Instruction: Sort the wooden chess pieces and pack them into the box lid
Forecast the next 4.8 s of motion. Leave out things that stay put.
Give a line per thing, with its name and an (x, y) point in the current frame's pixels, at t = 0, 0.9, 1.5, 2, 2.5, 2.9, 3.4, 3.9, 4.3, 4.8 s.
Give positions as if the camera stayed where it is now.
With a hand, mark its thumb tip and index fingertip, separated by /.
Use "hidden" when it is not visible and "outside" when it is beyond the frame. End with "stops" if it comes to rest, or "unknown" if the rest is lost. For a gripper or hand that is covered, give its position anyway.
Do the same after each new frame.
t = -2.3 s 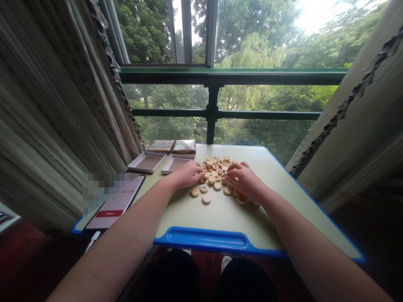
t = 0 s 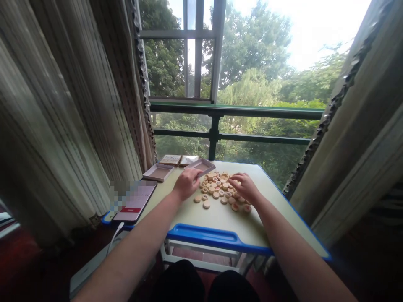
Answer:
shallow white box lid: (200, 167) (224, 175) (237, 184) (219, 208) (208, 218) stops
pile of round wooden chess pieces: (220, 189) (220, 189) (226, 192) (223, 183) (224, 184) (224, 184) (224, 184) (224, 184) (222, 184) (213, 179)
left hand: (197, 178)/(203, 174) (209, 186)/(205, 168) (207, 199)/(208, 178) (199, 187)/(202, 182) (198, 186)/(201, 176) (200, 185)/(202, 179) (208, 199)/(204, 197) (211, 191)/(208, 192) (208, 180)/(207, 181) (200, 184)/(195, 184)
right hand: (229, 180)/(228, 182) (236, 175)/(236, 166) (248, 177)/(246, 167) (230, 195)/(222, 183) (233, 227)/(215, 203) (225, 198)/(220, 197) (230, 186)/(228, 187) (226, 195)/(223, 196) (227, 189)/(225, 191) (214, 185)/(213, 185)

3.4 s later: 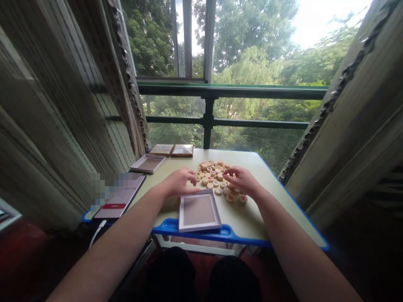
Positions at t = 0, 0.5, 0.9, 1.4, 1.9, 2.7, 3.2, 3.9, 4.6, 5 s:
pile of round wooden chess pieces: (217, 178) (217, 178) (214, 174) (204, 170) (209, 169) (210, 170) (215, 170) (214, 170) (209, 174) (209, 173)
left hand: (200, 190)/(196, 188) (203, 182)/(201, 183) (201, 170)/(200, 171) (192, 174)/(188, 174) (187, 182)/(187, 178) (187, 175)/(190, 176) (196, 172)/(199, 172) (198, 173)/(201, 173) (197, 178)/(199, 176) (200, 173)/(197, 177)
right hand: (224, 176)/(222, 177) (220, 185)/(217, 186) (221, 179)/(219, 180) (207, 175)/(206, 175) (204, 181)/(205, 181) (202, 182)/(199, 185) (201, 187)/(201, 187) (203, 188)/(203, 186) (207, 175)/(205, 175) (208, 176)/(207, 176)

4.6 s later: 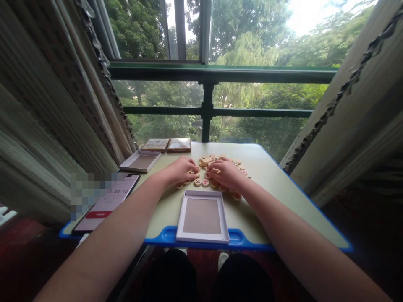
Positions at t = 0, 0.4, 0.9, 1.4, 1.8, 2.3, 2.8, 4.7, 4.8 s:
left hand: (198, 176)/(200, 172) (200, 169)/(197, 174) (199, 168)/(195, 173) (198, 169)/(192, 174) (205, 165)/(208, 159) (197, 163)/(200, 162) (191, 160)/(196, 155) (211, 173)/(212, 164) (211, 176)/(211, 166)
right hand: (209, 172)/(207, 171) (210, 172)/(208, 173) (207, 170)/(203, 170) (216, 171)/(209, 171) (210, 168)/(204, 165) (211, 169)/(209, 169) (206, 170)/(204, 173) (228, 161)/(232, 160) (221, 166)/(225, 158)

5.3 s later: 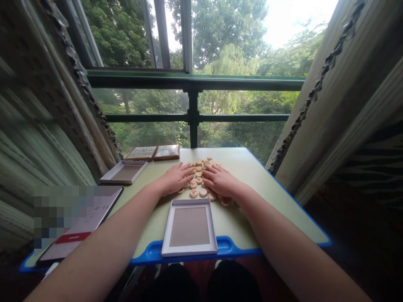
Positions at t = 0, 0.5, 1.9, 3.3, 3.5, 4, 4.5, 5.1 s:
pile of round wooden chess pieces: (201, 180) (203, 179) (211, 179) (199, 181) (204, 182) (205, 176) stops
left hand: (194, 176)/(196, 168) (190, 174)/(192, 170) (190, 169)/(191, 173) (179, 162)/(181, 160) (180, 166)/(182, 161) (166, 197)/(162, 189) (176, 190)/(176, 191) (183, 196)/(184, 191)
right hand: (203, 180)/(200, 173) (215, 171)/(213, 171) (231, 159)/(232, 157) (191, 158)/(189, 156) (192, 156)/(189, 156) (188, 246)/(182, 221) (224, 199)/(221, 194) (229, 206)/(226, 198)

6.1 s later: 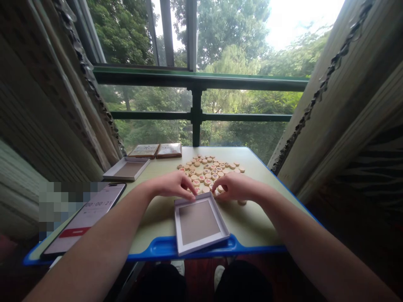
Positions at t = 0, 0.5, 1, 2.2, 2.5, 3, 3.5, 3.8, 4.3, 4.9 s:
left hand: (195, 200)/(196, 197) (197, 186)/(197, 187) (195, 183)/(198, 181) (196, 177)/(194, 178) (195, 177)/(194, 177) (196, 176)/(194, 176) (194, 177)/(194, 169) (195, 176)/(198, 175) (190, 170)/(197, 169) (197, 171)/(198, 174)
right hand: (219, 195)/(213, 192) (217, 184)/(218, 189) (206, 191)/(204, 189) (219, 189)/(222, 187) (218, 186)/(217, 183) (227, 179)/(226, 178) (223, 181)/(222, 180) (221, 181)/(222, 180) (222, 179)/(220, 178) (209, 177)/(208, 174)

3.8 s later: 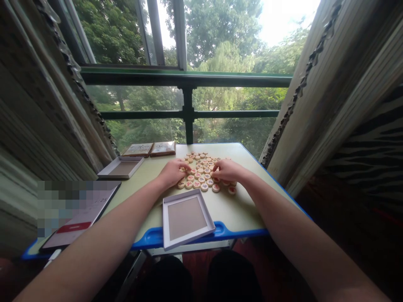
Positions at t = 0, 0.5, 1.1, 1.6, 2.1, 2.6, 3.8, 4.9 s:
left hand: (188, 171)/(191, 170) (183, 166)/(190, 165) (190, 167)/(191, 169) (188, 168)/(191, 169) (183, 163)/(187, 164) (191, 165)/(192, 170) (189, 164)/(189, 169) (186, 165)/(188, 169)
right hand: (213, 175)/(214, 174) (213, 173)/(212, 172) (201, 171)/(200, 169) (205, 175)/(202, 174) (213, 166)/(212, 166) (211, 169)/(208, 166) (211, 174)/(204, 176) (216, 166)/(215, 166)

